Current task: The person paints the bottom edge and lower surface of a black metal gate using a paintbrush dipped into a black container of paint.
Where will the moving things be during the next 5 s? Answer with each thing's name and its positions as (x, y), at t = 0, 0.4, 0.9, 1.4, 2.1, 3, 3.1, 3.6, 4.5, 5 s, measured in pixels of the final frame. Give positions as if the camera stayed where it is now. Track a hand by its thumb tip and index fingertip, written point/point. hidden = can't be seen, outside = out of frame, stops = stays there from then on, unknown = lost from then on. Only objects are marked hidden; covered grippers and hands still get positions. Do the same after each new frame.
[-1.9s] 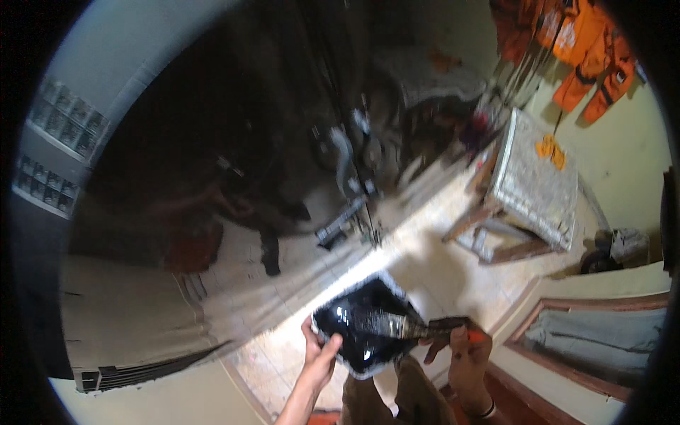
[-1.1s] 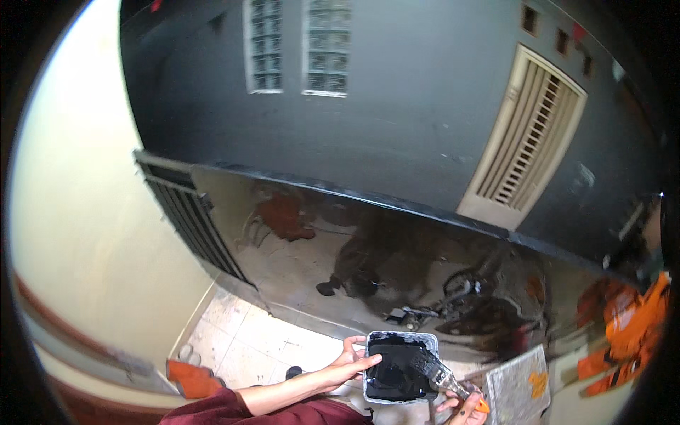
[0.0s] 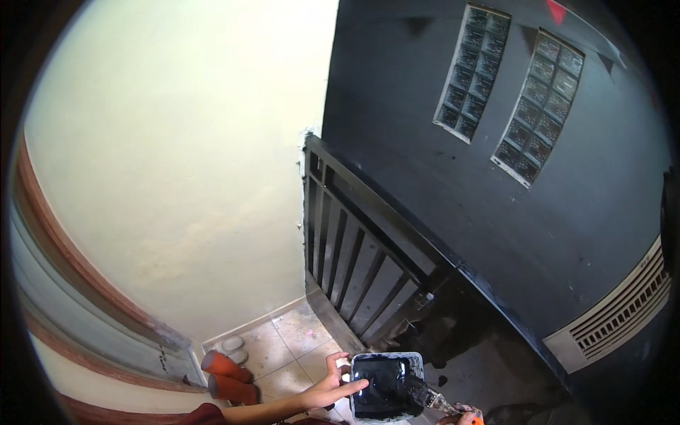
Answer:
square plastic paint container: (387, 387) (379, 377) (420, 413) outside outside hidden hidden hidden hidden hidden
paintbrush with orange-tipped handle: (444, 405) (432, 394) outside outside hidden hidden hidden hidden hidden hidden
left hand: (362, 384)/(347, 358) (357, 374)/(341, 348) (399, 406)/(392, 371) outside outside unknown
right hand: (470, 410)/(455, 410) (456, 400)/(451, 397) outside unknown

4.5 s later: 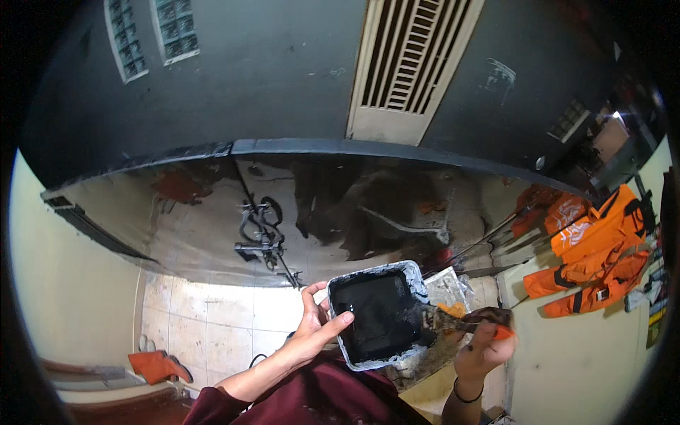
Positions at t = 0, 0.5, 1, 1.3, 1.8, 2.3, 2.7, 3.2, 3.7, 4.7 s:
square plastic paint container: (379, 316) (317, 298) (281, 299) (267, 292) (262, 287) (251, 290) (246, 283) (293, 277) (320, 274) (162, 292)
paintbrush with orange-tipped handle: (459, 324) (364, 301) (325, 313) (329, 330) (314, 341) (314, 327) (292, 327) (351, 312) (385, 308) (177, 328)
left hand: (350, 316)/(327, 283) (288, 300)/(265, 267) (251, 299)/(234, 266) (234, 291)/(228, 272) (230, 286)/(223, 267) (224, 290)/(218, 276) (211, 286)/(208, 273) (258, 275)/(248, 260) (290, 271)/(277, 257) (141, 287)/(146, 275)
right hand: (489, 321)/(479, 317) (369, 289)/(379, 295) (333, 302)/(343, 306) (334, 339)/(341, 331) (325, 356)/(340, 350) (326, 344)/(333, 348) (301, 342)/(313, 344) (374, 327)/(376, 329) (397, 320)/(406, 321) (176, 338)/(189, 339)

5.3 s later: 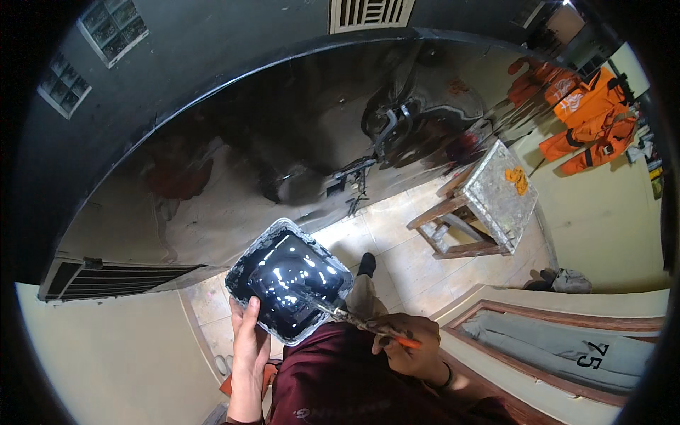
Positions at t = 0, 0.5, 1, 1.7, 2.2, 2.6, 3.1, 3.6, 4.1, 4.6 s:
square plastic paint container: (288, 282) (285, 283) (311, 264) (331, 256) (333, 255) (334, 255) (322, 254) (318, 268) (303, 279) (297, 280)
paintbrush with orange-tipped handle: (359, 323) (331, 302) (333, 261) (344, 266) (348, 268) (349, 267) (347, 261) (345, 271) (340, 270) (333, 267)
left hand: (253, 299)/(246, 279) (262, 290)/(250, 278) (300, 263)/(291, 255) (322, 252)/(323, 250) (322, 253)/(326, 254) (323, 253)/(326, 254) (315, 256)/(314, 252) (312, 268)/(312, 265) (298, 279)/(299, 277) (292, 281)/(293, 280)
right hand: (377, 334)/(373, 325) (345, 318)/(342, 302) (335, 270)/(336, 259) (346, 270)/(346, 266) (353, 273)/(352, 270) (354, 271)/(354, 267) (350, 263)/(351, 260) (347, 275)/(350, 276) (343, 273)/(345, 271) (336, 271)/(337, 269)

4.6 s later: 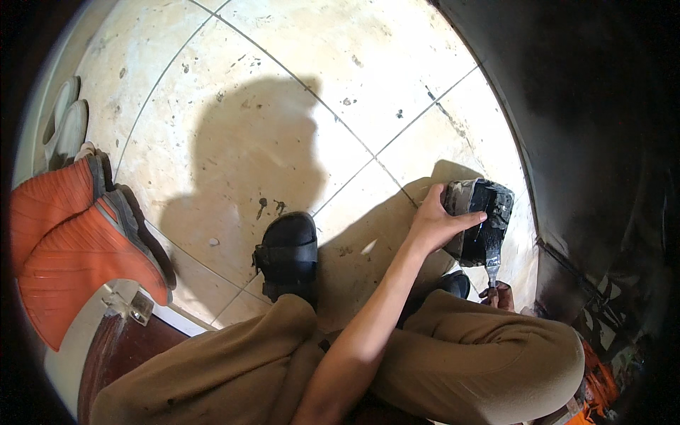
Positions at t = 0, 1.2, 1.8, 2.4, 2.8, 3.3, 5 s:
square plastic paint container: (478, 222) (499, 277) (498, 246) (484, 229) (490, 235) (502, 214) (480, 203)
paintbrush with orange-tipped handle: (492, 271) (478, 310) (495, 290) (488, 297) (492, 295) (518, 254) (527, 230)
left hand: (482, 215)/(447, 186) (506, 269)/(497, 249) (510, 237)/(504, 218) (508, 225)/(490, 213) (512, 232)/(495, 219) (520, 211)/(503, 199) (502, 195)/(485, 184)
right hand: (493, 286)/(493, 283) (475, 318)/(478, 315) (489, 303)/(492, 298) (475, 309)/(476, 312) (484, 303)/(483, 305) (510, 265)/(506, 259) (519, 239)/(516, 235)

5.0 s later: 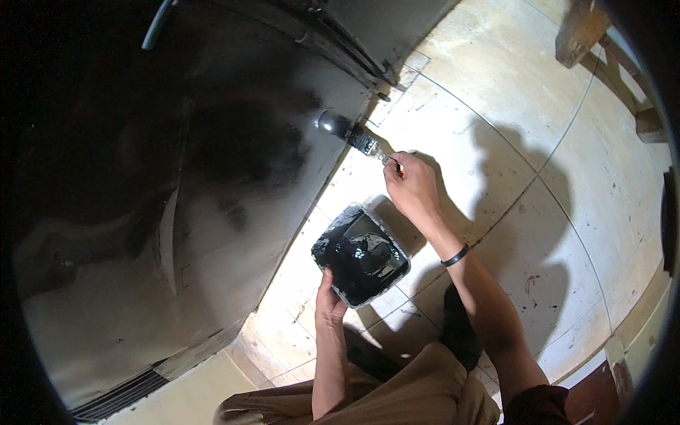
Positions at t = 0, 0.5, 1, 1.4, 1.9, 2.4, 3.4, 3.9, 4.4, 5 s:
square plastic paint container: (360, 256) (354, 256) (346, 257) stops
paintbrush with orange-tipped handle: (372, 148) (375, 154) (372, 158) (372, 160) (385, 144) (390, 138) (396, 134) (399, 123) stops
left hand: (326, 268)/(339, 256) (318, 268)/(334, 254) (309, 268)/(326, 253) stops
right hand: (391, 162)/(392, 160) (391, 168)/(393, 171) (389, 175)/(390, 181) (388, 175)/(387, 177) (399, 159)/(399, 167) (400, 153)/(401, 160) (408, 148)/(410, 150) (412, 138)/(413, 137) (410, 140)/(411, 145) (408, 143)/(408, 150)

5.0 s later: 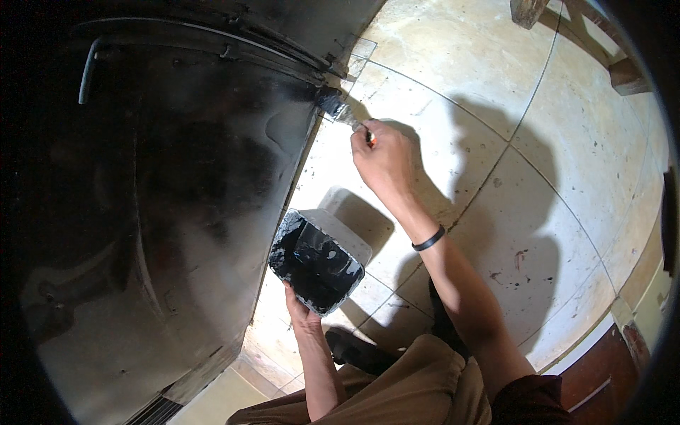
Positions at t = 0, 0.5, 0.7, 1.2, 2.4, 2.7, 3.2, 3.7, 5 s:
square plastic paint container: (320, 262) (320, 262) (319, 261) (319, 275) (320, 296) (316, 291) (304, 337) (332, 333) (327, 313)
paintbrush with orange-tipped handle: (345, 116) (337, 136) (348, 122) (327, 154) (327, 146) (329, 126) (335, 106) (320, 177) (324, 202)
right hand: (356, 134)/(359, 141) (352, 146)/(358, 154) (359, 138)/(362, 144) (338, 168)/(343, 175) (345, 154)/(350, 159) (347, 134)/(353, 132) (355, 112)/(360, 113) (335, 180)/(341, 179) (354, 223)/(358, 218)

